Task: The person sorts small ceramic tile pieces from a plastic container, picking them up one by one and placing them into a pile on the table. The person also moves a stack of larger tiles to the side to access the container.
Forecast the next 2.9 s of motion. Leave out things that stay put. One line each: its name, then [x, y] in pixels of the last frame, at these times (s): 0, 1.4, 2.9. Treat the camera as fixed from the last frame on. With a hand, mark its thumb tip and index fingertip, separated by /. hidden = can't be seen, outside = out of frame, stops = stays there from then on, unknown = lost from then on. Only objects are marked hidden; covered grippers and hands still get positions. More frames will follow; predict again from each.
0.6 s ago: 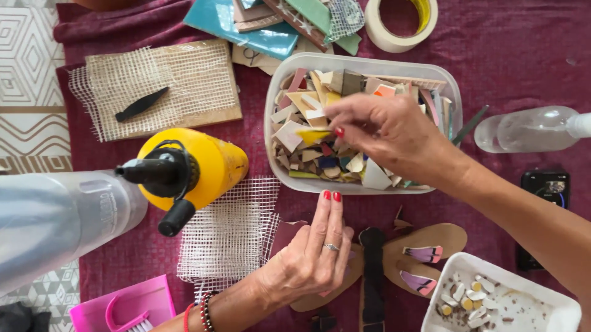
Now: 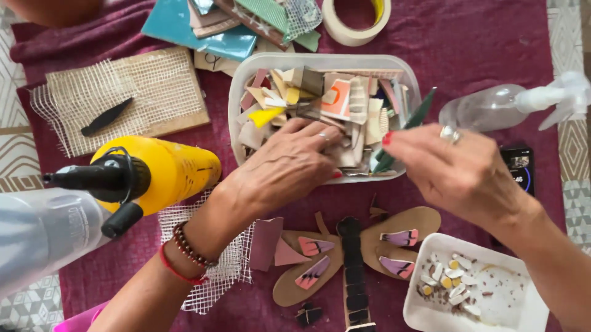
large dark green tile piece: [409, 124] [481, 9] [414, 35]
left hand: [336, 175]/[334, 173] outside [292, 210]/[261, 193]
right hand: [406, 151]/[389, 144] [458, 67]/[457, 76] [454, 123]/[457, 113]

